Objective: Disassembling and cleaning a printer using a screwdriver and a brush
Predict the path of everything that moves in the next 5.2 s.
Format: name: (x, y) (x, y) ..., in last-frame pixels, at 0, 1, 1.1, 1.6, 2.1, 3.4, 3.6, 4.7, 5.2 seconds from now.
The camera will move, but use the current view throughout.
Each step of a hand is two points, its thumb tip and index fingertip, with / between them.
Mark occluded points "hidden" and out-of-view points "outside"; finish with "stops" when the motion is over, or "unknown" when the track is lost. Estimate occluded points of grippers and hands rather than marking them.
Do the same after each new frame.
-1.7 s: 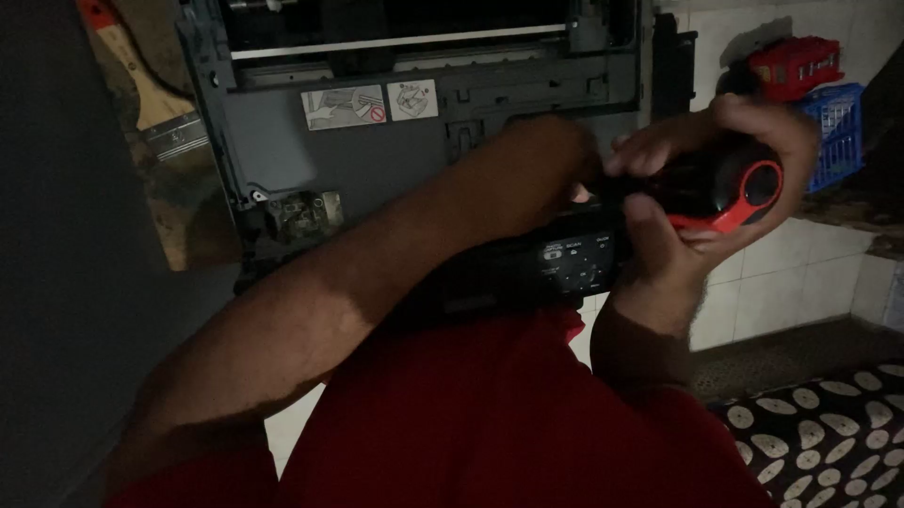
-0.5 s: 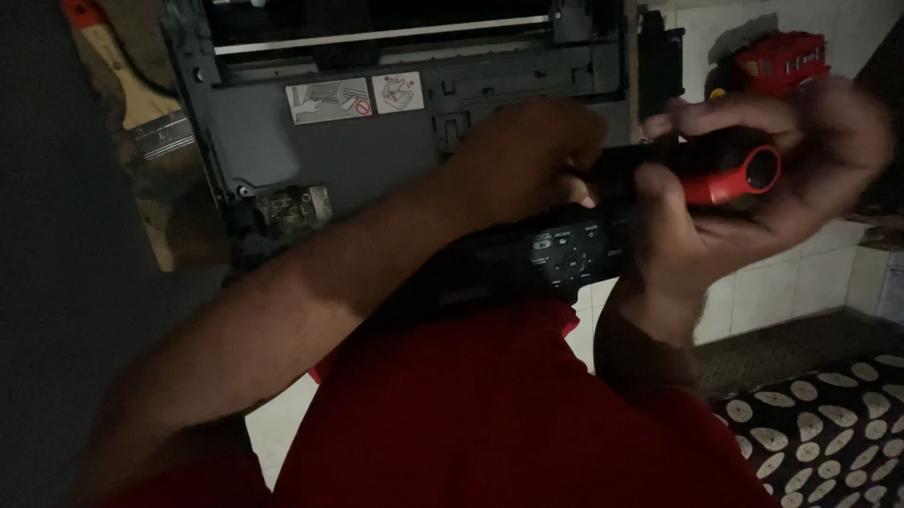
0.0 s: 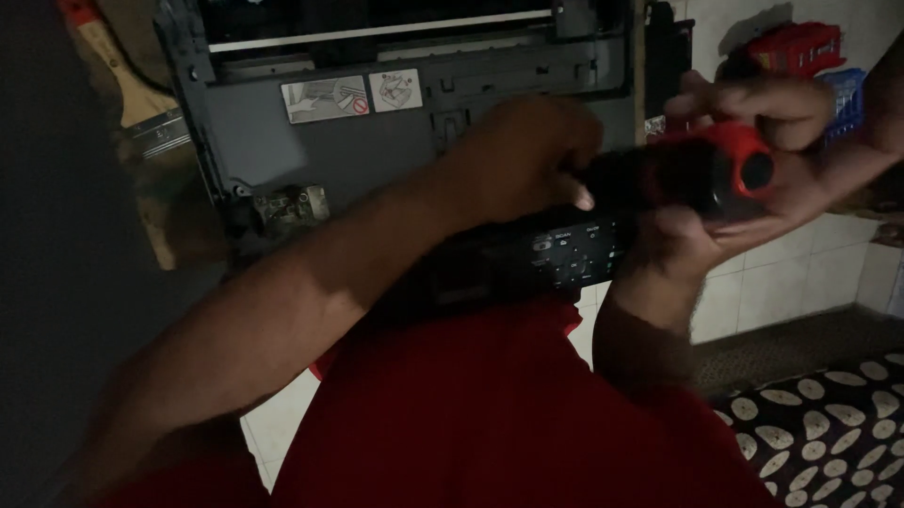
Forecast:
red and black screwdriver: (681, 175) (695, 209) (692, 196) (695, 195) (698, 175) (705, 173) (704, 181) (705, 205) (720, 227)
left hand: (589, 209)/(572, 173) (575, 198)/(589, 208) (588, 207)/(583, 189) (587, 215)/(568, 194) (581, 200)/(593, 190) (588, 201)/(581, 177) (566, 189)/(560, 196) (548, 180)/(551, 188) (540, 163)/(545, 167)
right hand: (658, 231)/(893, 94) (621, 231)/(842, 101) (611, 213)/(844, 105) (613, 206)/(805, 91) (614, 198)/(789, 85) (641, 176)/(764, 78) (638, 200)/(778, 73) (659, 216)/(742, 150) (680, 215)/(795, 190)

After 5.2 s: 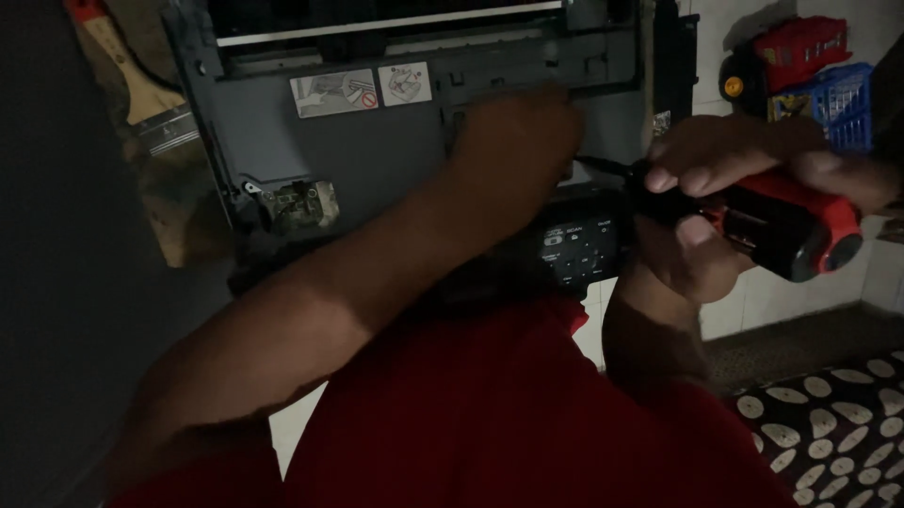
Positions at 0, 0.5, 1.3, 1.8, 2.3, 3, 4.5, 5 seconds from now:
red and black screwdriver: (734, 212) (733, 168) (539, 136) (518, 138) stops
black printer control panel: (501, 268) (501, 268) (501, 268) (455, 275) (464, 287) (493, 266) (497, 247) (493, 253)
left hand: (546, 153)/(550, 158) (579, 206)/(644, 121) (478, 173)/(462, 126) (354, 355)/(334, 242) (354, 366)/(352, 266) (360, 370)/(343, 293) (345, 343)/(339, 223) (344, 333)/(328, 284)
right hand: (693, 201)/(815, 171) (741, 194)/(886, 127) (538, 153)/(561, 110) (542, 311)/(550, 209) (553, 306)/(557, 228) (547, 387)/(553, 378) (458, 286)/(466, 291) (453, 313)/(477, 289)

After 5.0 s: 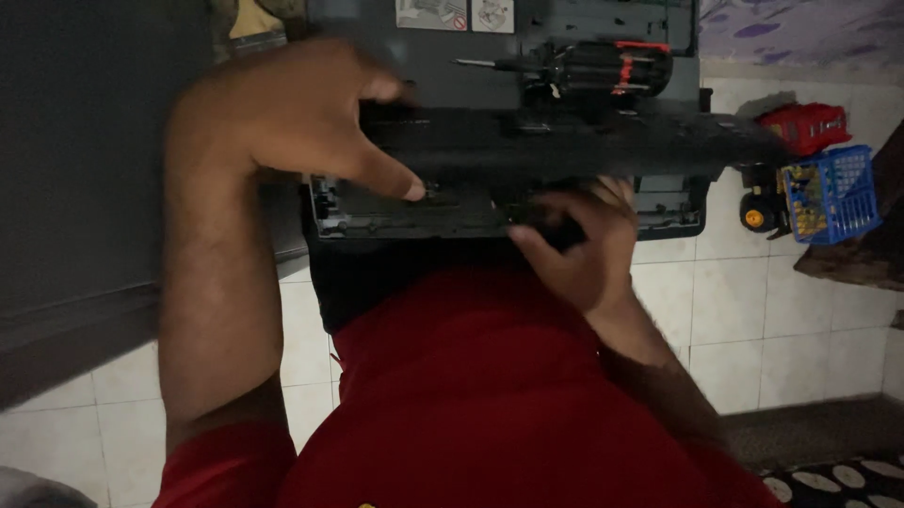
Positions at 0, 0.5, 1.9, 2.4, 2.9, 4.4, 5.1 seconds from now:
black printer control panel: (568, 141) (566, 144) (582, 126) (587, 123) (579, 134) (535, 119) (543, 116)
left hand: (416, 191)/(404, 153) (421, 185)/(414, 103) (412, 166)/(417, 115) (414, 145)/(410, 89) (396, 165)/(412, 68) (327, 113)/(351, 86) (334, 97)/(343, 87)
right hand: (509, 227)/(536, 205) (447, 193)/(433, 163) (509, 180)/(507, 195) (488, 176)/(478, 160) (487, 172)/(490, 173) (505, 165)/(505, 171) (505, 158)/(510, 157)

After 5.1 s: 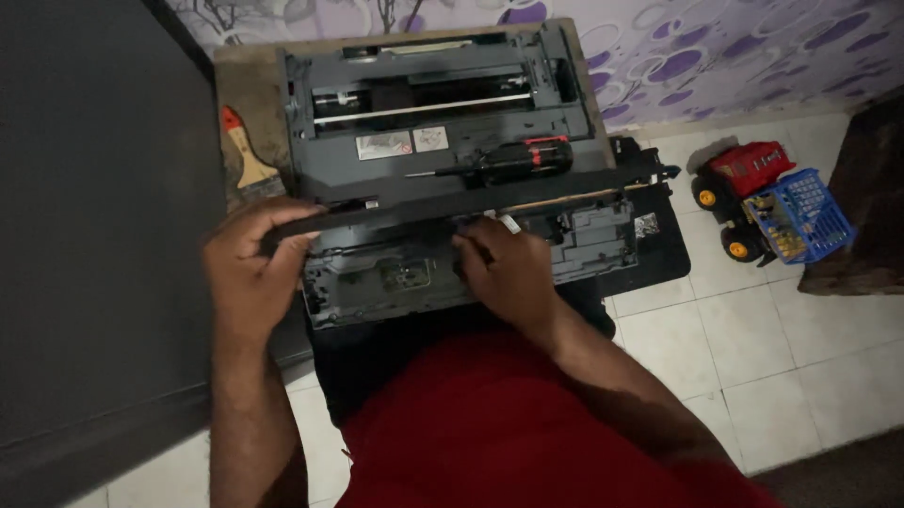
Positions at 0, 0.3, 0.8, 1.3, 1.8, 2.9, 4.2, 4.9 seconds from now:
black printer control panel: (469, 203) (471, 198) (455, 214) (492, 180) (480, 190) (505, 180) (527, 189) (517, 197)
wooden paintbrush with red tip: (250, 158) (250, 158) (250, 158) (250, 158) (250, 161) (553, 273) (425, 198) (392, 195)
left hand: (312, 217)/(318, 210) (305, 211)/(311, 206) (301, 214)/(308, 211) (283, 193)/(240, 171) (272, 211)/(261, 204) (465, 345)/(488, 253) (335, 186)/(350, 151) (338, 183)/(346, 143)
right hand: (458, 238)/(463, 236) (456, 262)/(470, 236) (561, 193)/(553, 158) (607, 156)/(598, 159) (567, 152)/(569, 165) (537, 296)/(511, 263) (418, 214)/(412, 191) (392, 214)/(387, 203)

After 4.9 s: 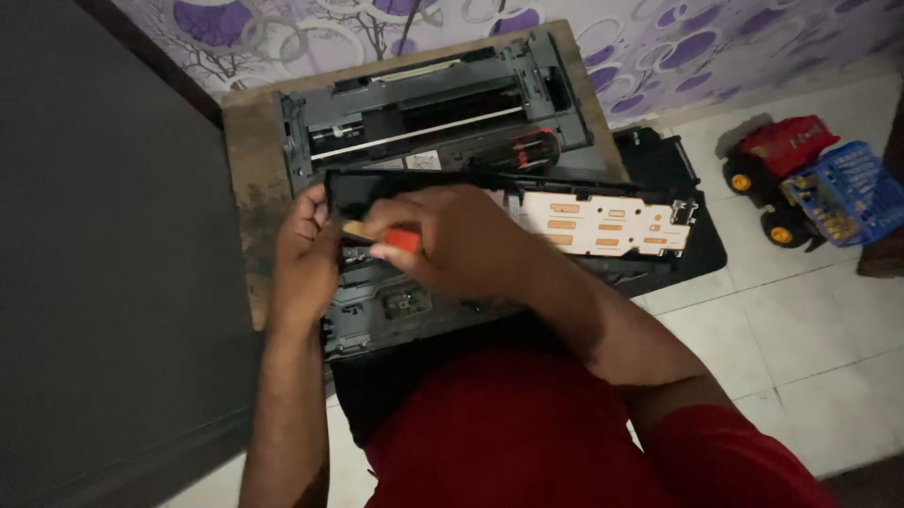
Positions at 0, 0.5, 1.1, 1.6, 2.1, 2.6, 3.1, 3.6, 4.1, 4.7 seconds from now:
black printer control panel: (514, 214) (519, 221) (502, 226) (513, 235) (480, 229) (464, 230) (442, 212) (455, 197) (467, 194) (494, 190)
wooden paintbrush with red tip: (376, 233) (373, 211) (439, 195) (394, 261) (474, 288) (558, 271) (604, 253) (575, 285) (604, 264) (690, 203)
left hand: (337, 216)/(341, 177) (336, 226)/(340, 189) (331, 220)/(343, 188) (337, 202)/(358, 190) (303, 206)/(292, 190) (285, 214)/(291, 185) (235, 245)/(229, 221) (254, 250)/(253, 229) (272, 259)/(252, 233) (304, 280)/(289, 258)
right hand: (376, 252)/(374, 239) (358, 228)/(365, 218) (435, 207)/(436, 192) (398, 277)/(383, 250) (449, 267)/(419, 263) (536, 269)/(544, 253) (595, 256)/(579, 229) (559, 289)/(546, 266) (672, 262)/(641, 203) (675, 197)/(683, 191)

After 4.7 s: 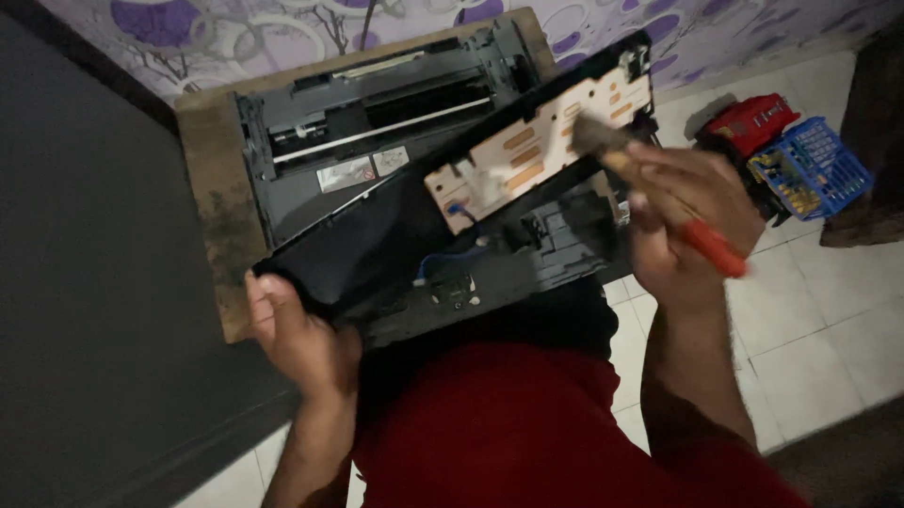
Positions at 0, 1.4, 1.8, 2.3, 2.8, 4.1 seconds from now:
black printer control panel: (459, 183) (471, 146) (448, 163) (448, 160) (454, 160) (540, 162)
wooden paintbrush with red tip: (650, 188) (486, 293) (460, 270) (431, 301) (432, 330) (653, 238)
left hand: (266, 288)/(252, 265) (329, 276)/(346, 230) (309, 310)/(316, 264) (338, 278)/(310, 240) (316, 281)/(332, 231) (353, 297)/(362, 248)
right hand: (635, 182)/(643, 175) (478, 279)/(461, 251) (460, 288)/(443, 254) (425, 305)/(410, 263) (414, 336)/(400, 319) (633, 215)/(630, 150)

